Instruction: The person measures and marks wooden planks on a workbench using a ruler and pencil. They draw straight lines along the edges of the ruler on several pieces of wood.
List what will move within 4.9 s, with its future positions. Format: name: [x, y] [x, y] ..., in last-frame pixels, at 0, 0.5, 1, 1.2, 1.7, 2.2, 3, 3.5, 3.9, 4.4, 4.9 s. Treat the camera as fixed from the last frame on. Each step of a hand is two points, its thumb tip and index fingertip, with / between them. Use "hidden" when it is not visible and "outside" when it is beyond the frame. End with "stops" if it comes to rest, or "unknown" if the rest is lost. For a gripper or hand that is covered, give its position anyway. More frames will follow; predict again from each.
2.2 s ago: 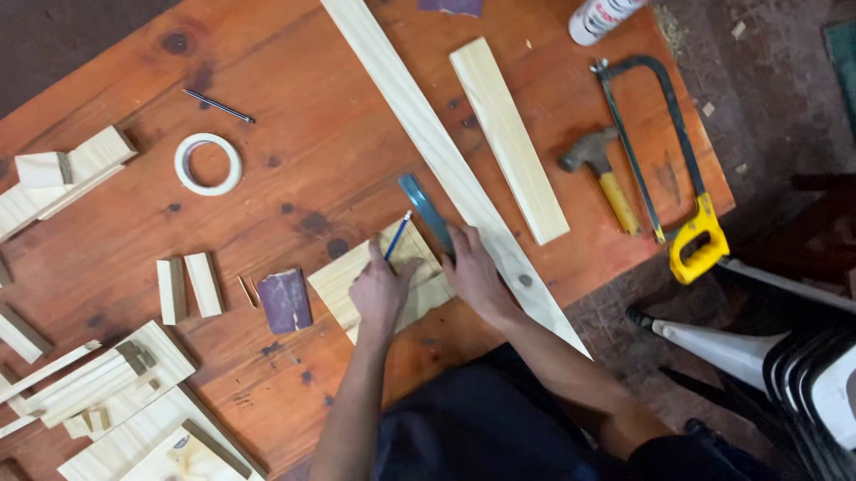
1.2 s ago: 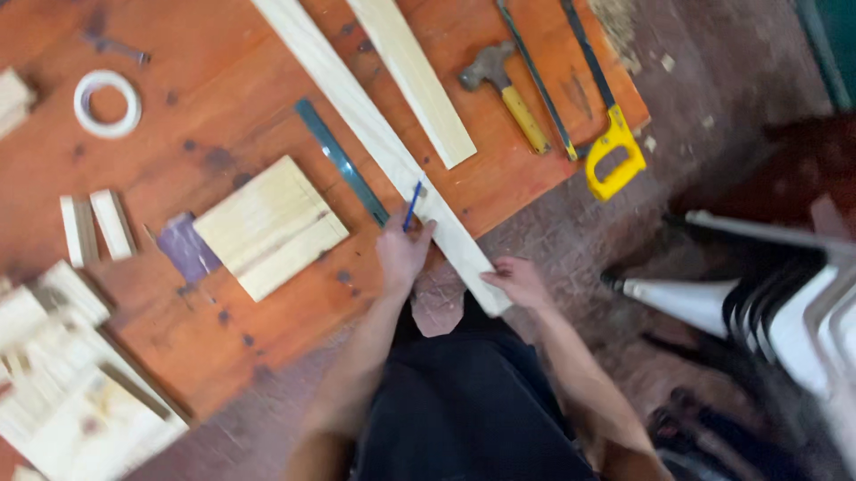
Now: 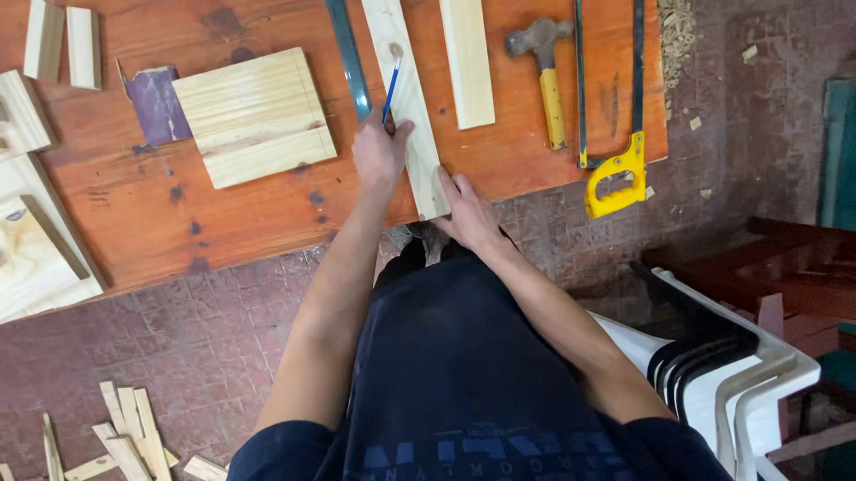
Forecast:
teal plastic ruler: [349, 56] [349, 56] [349, 56] [349, 56] [335, 66] [335, 74] [335, 87] [370, 93] [392, 99] [396, 103] [402, 123]
blue pencil: [391, 94] [375, 105] [403, 104] [454, 41] [354, 82] [407, 85] [428, 126] [439, 118] [445, 133] [450, 164] [472, 182]
long pale wooden plank with a knot: [400, 80] [392, 49] [403, 90] stops
left hand: [411, 126]/[391, 112] [396, 119]/[382, 120] [416, 142]/[395, 137] [432, 159]/[395, 133] [438, 162]/[392, 144] [386, 171]/[354, 168] [370, 185]/[365, 193] [435, 201]/[422, 210] [427, 213]/[402, 211] [427, 223]/[425, 183] [441, 223]/[435, 191]
right hand: [433, 218]/[439, 166] [437, 182]/[436, 162] [393, 99]/[395, 113] [447, 28]/[447, 48] [363, 144]/[340, 99] [389, 108]/[375, 90] [416, 147]/[406, 144] [419, 151]/[412, 132] [423, 159]/[422, 145] [436, 183]/[429, 175] [433, 200]/[448, 181]

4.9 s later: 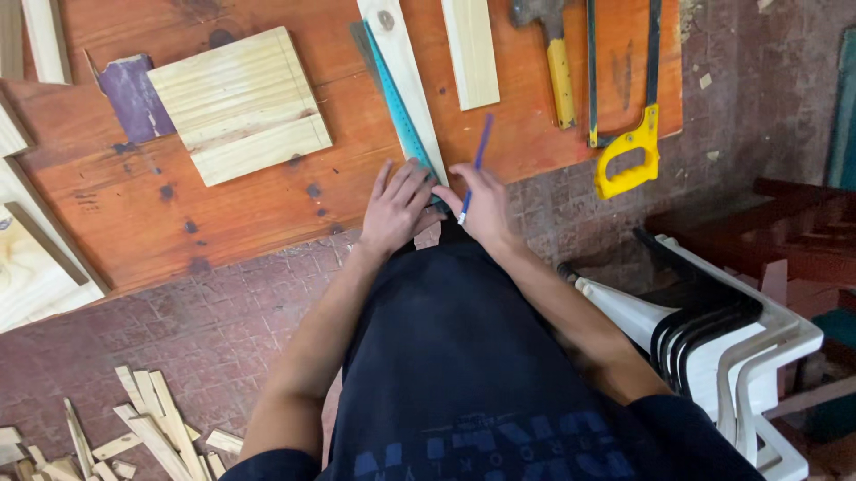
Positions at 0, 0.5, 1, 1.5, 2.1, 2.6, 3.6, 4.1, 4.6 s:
teal plastic ruler: [400, 115] [459, 123] [439, 119] [454, 86] [413, 124] [415, 139] [429, 92] [411, 118] [418, 124]
blue pencil: [475, 168] [567, 135] [492, 25] [579, 4] [526, 132] [545, 146] [467, 65] [430, 107] [435, 129]
left hand: [444, 212]/[437, 180] [444, 162]/[419, 120] [434, 173]/[429, 178] [376, 177]/[384, 177] [352, 120]/[336, 103] [346, 116]/[347, 122] [428, 209]/[425, 201] [475, 208]/[455, 193] [444, 196]/[446, 196]
right hand: [435, 189]/[449, 168] [517, 157]/[525, 146] [445, 41]/[447, 26] [530, 24]/outside [492, 173]/[489, 150] [505, 163]/[516, 141] [434, 82]/[437, 67] [423, 155]/[416, 128] [434, 181]/[428, 154]

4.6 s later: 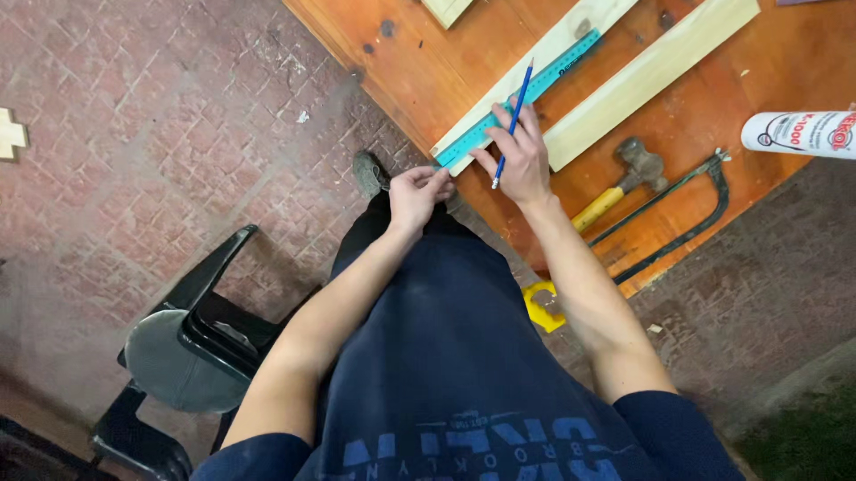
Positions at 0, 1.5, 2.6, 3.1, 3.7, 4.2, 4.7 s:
blue pencil: [514, 123] [521, 118] [527, 99] stops
right hand: [465, 149]/[487, 129] [471, 149]/[493, 128] [491, 119]/[505, 118] stops

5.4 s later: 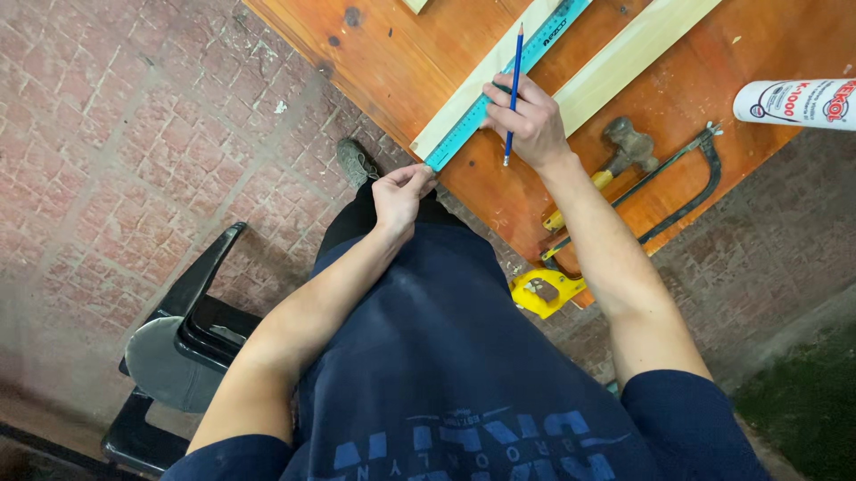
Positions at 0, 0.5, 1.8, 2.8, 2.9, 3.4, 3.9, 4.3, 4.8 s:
teal plastic ruler: [508, 80] [507, 79] [526, 63] [510, 76] stops
blue pencil: [514, 95] [514, 93] [522, 92] [536, 131] [545, 126] [593, 68] outside outside [575, 6]
left hand: [429, 166]/[430, 168] [429, 167]/[429, 171] [482, 131]/[482, 125] [479, 154]/[486, 121] [480, 154]/[487, 118] [481, 153]/[488, 116] [490, 142]/[489, 115] [488, 140]/[492, 116] [484, 146]/[494, 116]
right hand: [477, 109]/[490, 108] [477, 109]/[489, 106] [492, 107]/[497, 103] [512, 122]/[516, 121] [522, 114]/[519, 118] [555, 58]/[548, 49] [519, 39]/[525, 26] [527, 49]/[528, 37] [530, 53]/[530, 55]

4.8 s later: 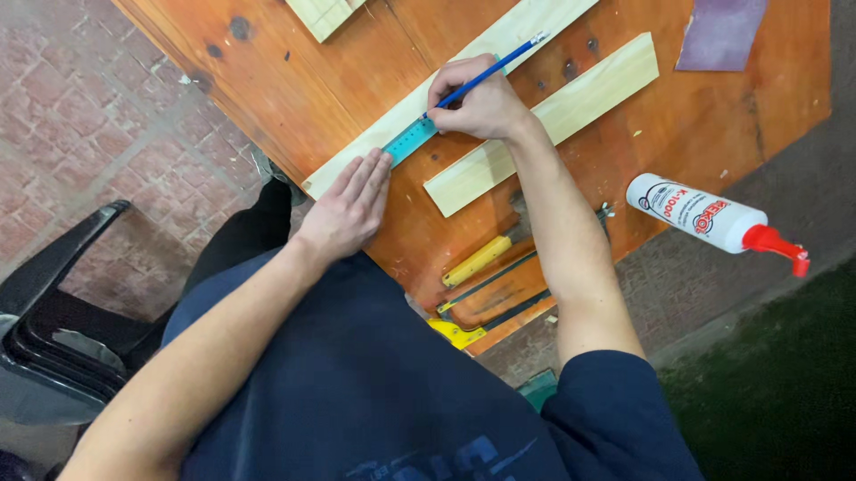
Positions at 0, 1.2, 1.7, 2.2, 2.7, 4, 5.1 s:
blue pencil: [483, 76] [483, 77] [483, 78] [484, 79] [481, 81] [484, 84] [581, 106]
right hand: [435, 112]/[433, 115] [432, 109]/[433, 112] [432, 109]/[435, 111] [431, 110]/[434, 112] [434, 109]/[435, 112] [434, 110]/[435, 114] [567, 50]/[538, 75]

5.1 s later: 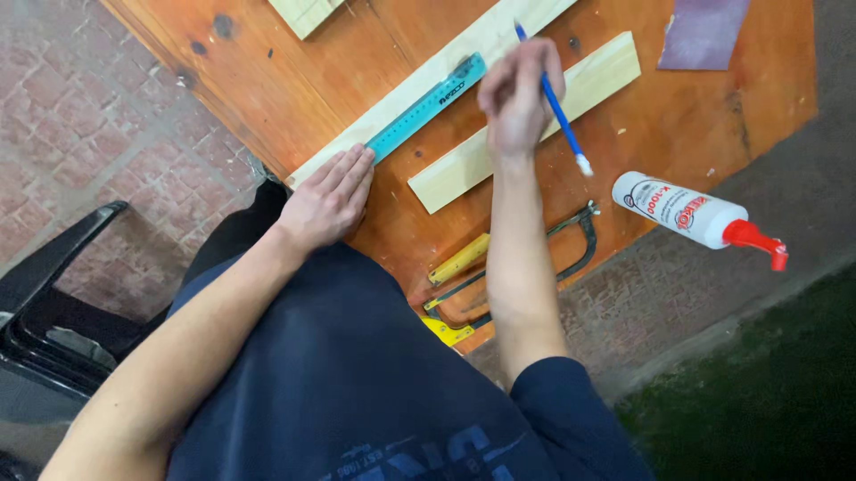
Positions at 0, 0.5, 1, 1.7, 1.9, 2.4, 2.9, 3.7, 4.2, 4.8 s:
blue pencil: [552, 99] [464, 222] [418, 294] [501, 190] [496, 168] [446, 161] [437, 154] [445, 160] [426, 136] [431, 135]
left hand: [362, 190]/[374, 164] [365, 192]/[373, 164] [362, 192]/[376, 166] [371, 189]/[379, 159] [376, 185]/[378, 156] [378, 181]/[378, 156] [374, 184]/[375, 159] [359, 203]/[359, 157] [341, 197]/[346, 161] [340, 197]/[345, 163]
right hand: [537, 44]/[511, 69] [460, 171]/[444, 204] [426, 250]/[399, 256] [454, 151]/[455, 143] [454, 122]/[447, 114] [427, 127]/[452, 123] [430, 126]/[444, 124] [387, 137]/[388, 132] [366, 139]/[366, 138] [369, 136]/[371, 136]

